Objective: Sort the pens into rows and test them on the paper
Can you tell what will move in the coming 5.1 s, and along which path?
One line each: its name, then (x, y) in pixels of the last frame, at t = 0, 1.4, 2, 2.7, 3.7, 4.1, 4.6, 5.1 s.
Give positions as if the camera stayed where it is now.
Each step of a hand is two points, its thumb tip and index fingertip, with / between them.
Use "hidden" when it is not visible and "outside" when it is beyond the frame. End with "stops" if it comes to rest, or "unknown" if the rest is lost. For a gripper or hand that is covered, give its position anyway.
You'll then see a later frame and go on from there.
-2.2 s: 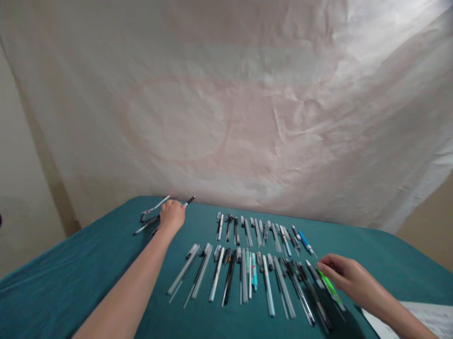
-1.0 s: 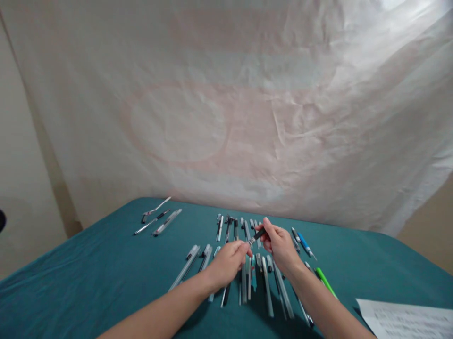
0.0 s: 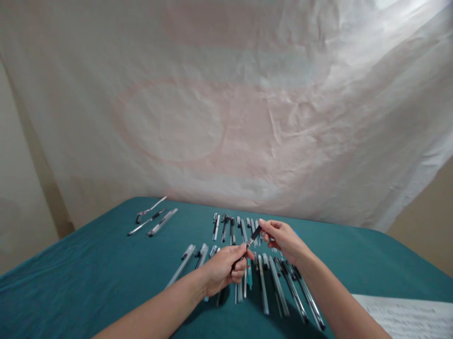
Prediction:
black pen: (248, 245) (247, 246) (247, 248) (248, 247) (236, 238) stops
left hand: (245, 244)/(252, 259) (246, 246)/(253, 260) (246, 246)/(255, 260) (245, 247)/(253, 260) (244, 242)/(244, 249) stops
right hand: (261, 222)/(264, 233) (262, 225)/(261, 231) (264, 226)/(260, 227) (266, 225)/(264, 230) (248, 239)/(248, 241) (248, 237)/(250, 241) (249, 236)/(247, 240) (245, 243)/(243, 246)

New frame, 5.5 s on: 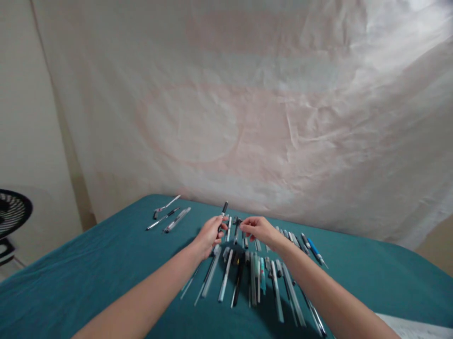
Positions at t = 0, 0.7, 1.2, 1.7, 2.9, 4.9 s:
black pen: (222, 218) (198, 210) (195, 212) (193, 211) (199, 214) (219, 219)
left hand: (225, 217)/(228, 220) (206, 214)/(210, 215) (205, 215)/(210, 216) (206, 215)/(210, 217) (208, 222)/(209, 213) (214, 228)/(217, 222)
right hand: (240, 227)/(240, 231) (216, 216)/(218, 214) (218, 219)/(221, 215) (215, 205)/(214, 205) (215, 206)/(217, 207) unknown

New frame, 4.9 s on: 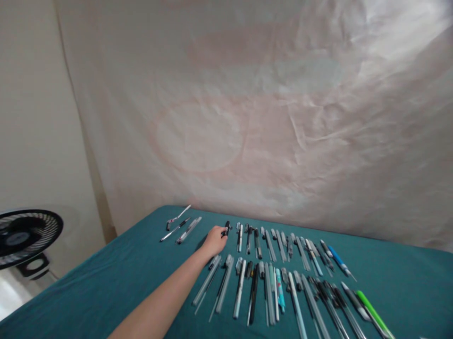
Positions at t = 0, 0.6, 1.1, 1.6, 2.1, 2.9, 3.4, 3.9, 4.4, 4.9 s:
frosted clear pen: (190, 231) (190, 231) (198, 225) (247, 229) (277, 271) (270, 279) (266, 277) (248, 243) (212, 221) (227, 222)
clear pen cap: hidden hidden hidden (252, 220) (286, 262) (283, 278) (284, 266) (255, 242) (215, 216) (217, 219)
left hand: (224, 238)/(227, 231) (197, 225)/(197, 224) (199, 225)/(194, 224) (245, 230)/(246, 233) (281, 275)/(286, 279) (283, 280)/(287, 297) (285, 282)/(280, 278) (255, 242)/(253, 245) (220, 222)/(217, 220) (230, 210)/(234, 215)

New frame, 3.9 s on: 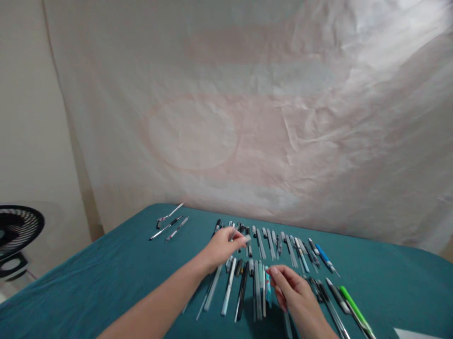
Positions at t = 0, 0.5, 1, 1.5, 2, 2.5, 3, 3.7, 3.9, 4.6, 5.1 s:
frosted clear pen: (237, 239) (204, 219) (219, 219) (268, 257) (266, 249) (267, 251) (265, 248) (263, 249) (263, 249) (260, 251) (259, 253)
clear pen cap: (246, 239) (207, 214) (209, 217) (212, 222) stops
left hand: (245, 239)/(243, 243) (213, 220)/(210, 218) (222, 208)/(226, 213) (262, 236)/(268, 236) (252, 227)/(256, 226) (250, 227)/(251, 229) (249, 227)/(246, 230) stops
right hand: (273, 267)/(269, 278) (269, 274)/(267, 286) (269, 274)/(266, 287) (267, 279)/(258, 290) (277, 267)/(271, 287) (281, 267)/(277, 288) (281, 263)/(273, 277) (280, 264)/(272, 279) (278, 265)/(272, 281) (273, 269)/(268, 281) (272, 270)/(267, 281)

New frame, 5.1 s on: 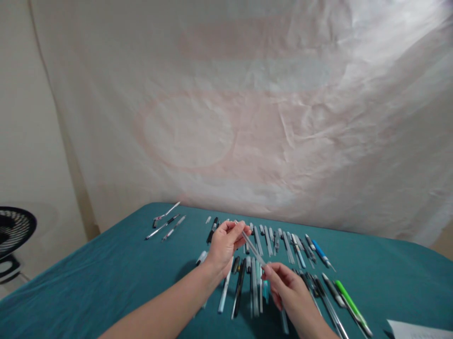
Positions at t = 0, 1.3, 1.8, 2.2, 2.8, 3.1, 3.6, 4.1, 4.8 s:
frosted clear pen: (254, 250) (198, 211) (199, 237) (198, 238) (194, 234) stops
thin black ink refill: hidden (247, 253) (246, 257) (245, 256) (256, 240) (214, 221) (207, 228) (201, 234) (201, 234)
left hand: (243, 224)/(239, 227) (193, 199)/(195, 200) (203, 221)/(200, 221) (208, 231)/(205, 226) (260, 244)/(263, 253) (218, 224)/(219, 226) (206, 229)/(203, 226) (182, 222)/(180, 218) (189, 221)/(186, 217)
right hand: (267, 266)/(263, 277) (262, 276)/(260, 283) (261, 278)/(257, 285) (260, 278)/(257, 286) (263, 269)/(261, 281) (259, 275)/(257, 285) (258, 271)/(256, 283) (216, 233)/(212, 237) (206, 216)/(204, 217)

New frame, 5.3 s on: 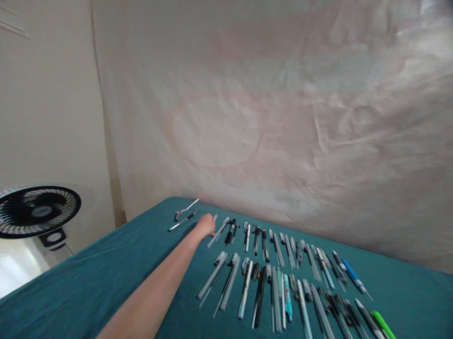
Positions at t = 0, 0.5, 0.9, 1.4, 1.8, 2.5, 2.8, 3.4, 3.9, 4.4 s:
translucent pen with gray grip: (212, 221) (236, 214) (284, 247) (287, 250) (285, 253) (285, 256) (285, 255) (285, 258) stops
left hand: (219, 221)/(217, 219) (239, 214)/(241, 213) (292, 255)/(285, 248) (291, 254)/(282, 258) (288, 247)/(287, 262) (287, 250)/(288, 266) (286, 249)/(288, 265) (287, 251)/(289, 268) (286, 251)/(289, 268) (288, 252)/(295, 266)

